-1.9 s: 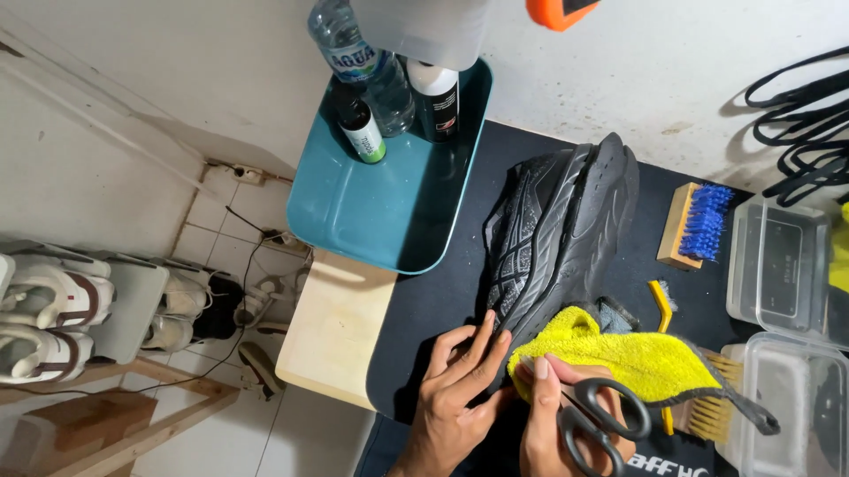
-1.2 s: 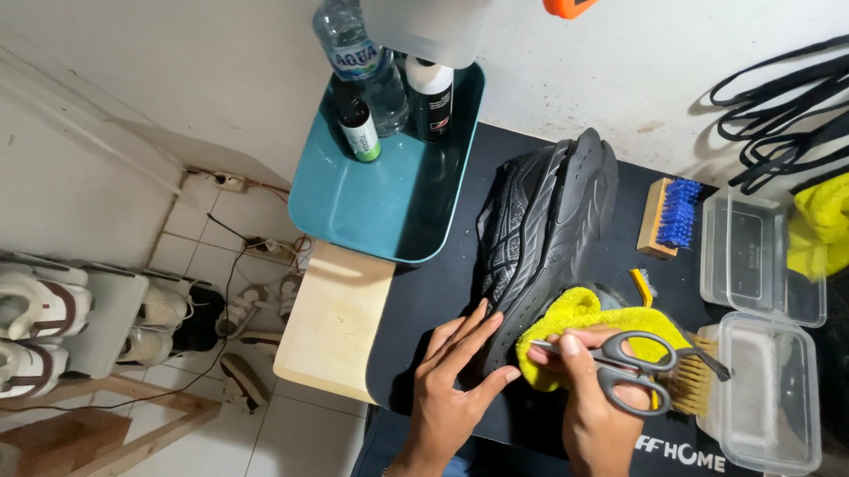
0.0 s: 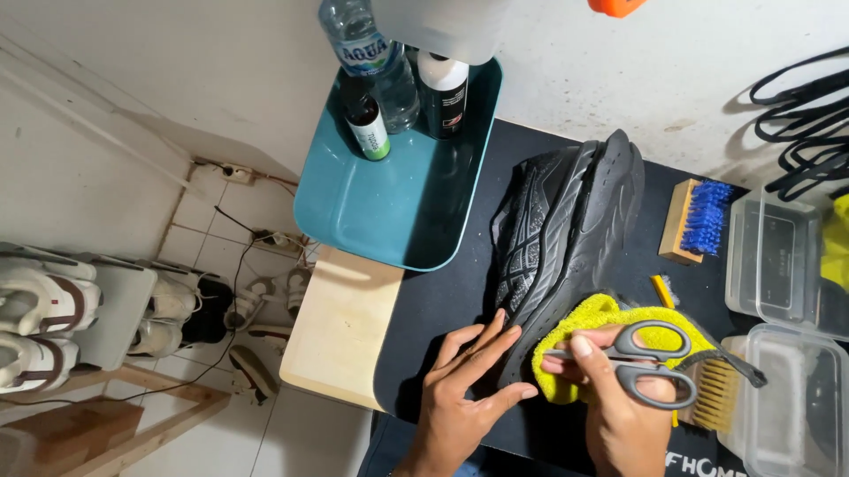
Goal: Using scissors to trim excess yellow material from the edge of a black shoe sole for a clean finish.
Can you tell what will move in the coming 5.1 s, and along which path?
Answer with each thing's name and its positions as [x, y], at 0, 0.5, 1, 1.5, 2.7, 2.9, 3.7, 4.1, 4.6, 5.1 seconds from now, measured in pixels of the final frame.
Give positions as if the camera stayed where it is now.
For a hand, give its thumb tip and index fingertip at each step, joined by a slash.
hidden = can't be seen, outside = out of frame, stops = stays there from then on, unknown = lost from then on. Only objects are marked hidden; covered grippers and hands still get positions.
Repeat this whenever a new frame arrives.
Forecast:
black sneaker: [564, 252] [568, 246] [566, 242] [563, 246] [565, 245] [560, 250] [568, 254] [591, 258] stops
gray-handled scissors: [629, 360] [640, 361] [624, 367] [629, 332] [608, 366] [639, 327] [660, 345] [671, 404] [641, 413] [630, 440]
yellow microfiber cloth: [608, 334] [619, 327] [641, 319] [614, 331] [639, 324] [598, 346] [594, 343] [634, 345] [636, 358] [641, 362]
left hand: [536, 386]/[515, 328] [532, 376]/[529, 319] [519, 373]/[529, 316] [529, 377]/[529, 319] [527, 379]/[533, 319] [526, 381]/[527, 320] [532, 403]/[531, 325] [558, 396]/[524, 300] [535, 349]/[514, 286] [536, 354]/[516, 292]
right hand: [578, 340]/[578, 336] [590, 327]/[585, 325] [572, 324]/[563, 331] [574, 318]/[570, 316] [567, 322]/[569, 329] [580, 311]/[582, 313] [615, 323]/[617, 322] [622, 374]/[621, 367] [598, 376]/[596, 371] [588, 385]/[589, 388]

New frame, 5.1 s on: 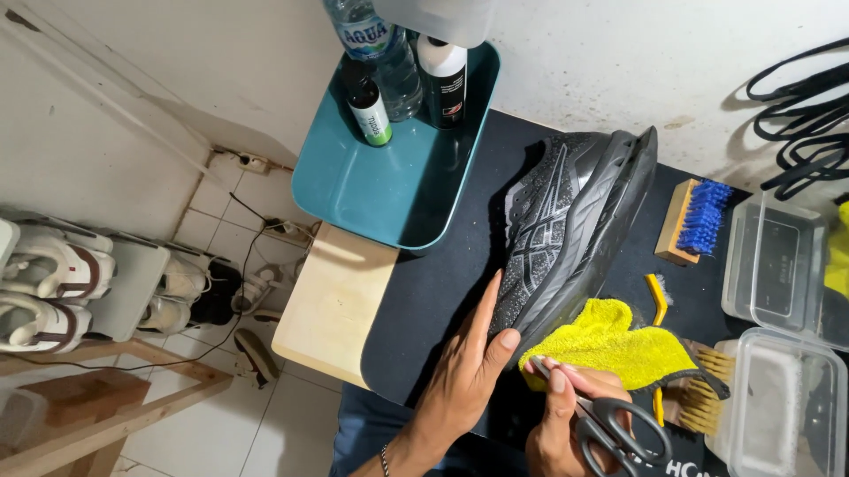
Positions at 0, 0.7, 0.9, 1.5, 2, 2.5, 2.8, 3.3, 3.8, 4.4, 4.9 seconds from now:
black sneaker: [570, 241] [560, 239] [561, 245] [567, 236] [560, 232] [559, 244] [561, 242] [557, 235] [550, 229] [526, 242] [522, 246]
gray-handled scissors: [600, 421] [603, 371] [618, 380] [583, 438] [583, 425] [608, 387] [612, 415] [664, 424] [656, 414] [637, 408] [632, 403]
yellow microfiber cloth: [617, 347] [596, 333] [588, 337] [596, 360] [582, 341] [584, 339] [597, 347] [588, 349] stops
left hand: [512, 331]/[501, 274] [497, 329]/[496, 284] [498, 332]/[499, 289] [510, 340]/[491, 301] [510, 347]/[489, 312] [488, 304]/[480, 335] [487, 294]/[477, 329] [475, 288]/[498, 290] [467, 289]/[487, 284] [452, 299]/[464, 282] [436, 298]/[446, 284]
right hand: [562, 367]/[564, 370] [553, 345]/[548, 343] [579, 353]/[582, 351] [548, 382]/[556, 388] [538, 369]/[542, 373] [569, 366]/[569, 362] [573, 385]/[576, 383] [642, 393]/[643, 387] [627, 385]/[623, 386] [607, 382]/[601, 375] [597, 373]/[595, 368]

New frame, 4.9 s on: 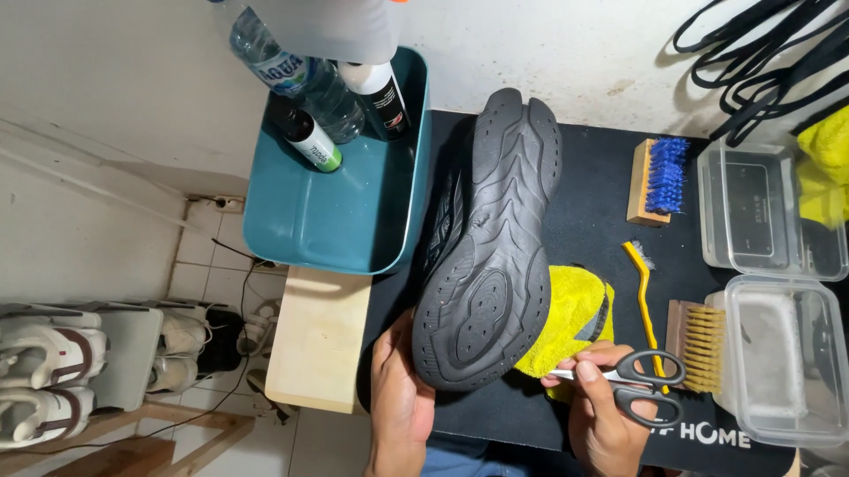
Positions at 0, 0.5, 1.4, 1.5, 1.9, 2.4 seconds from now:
black sneaker: [488, 245] [491, 247] [491, 266] [487, 277] [463, 288] [456, 300]
gray-handled scissors: [624, 383] [619, 383] [603, 189] [589, 175] [581, 170] [587, 182]
yellow microfiber cloth: [568, 318] [568, 318] [568, 318] [568, 318] [568, 318] [544, 351]
left hand: [412, 316]/[422, 298] [417, 315]/[430, 303] [420, 324]/[436, 323] [431, 339]/[442, 351] [424, 360]/[434, 348] [427, 362]/[424, 359]
right hand: [583, 361]/[581, 355] [583, 361]/[579, 356] [592, 209]/[611, 188] [587, 185]/[614, 162] [579, 214]/[601, 183] [521, 366]/[549, 297]

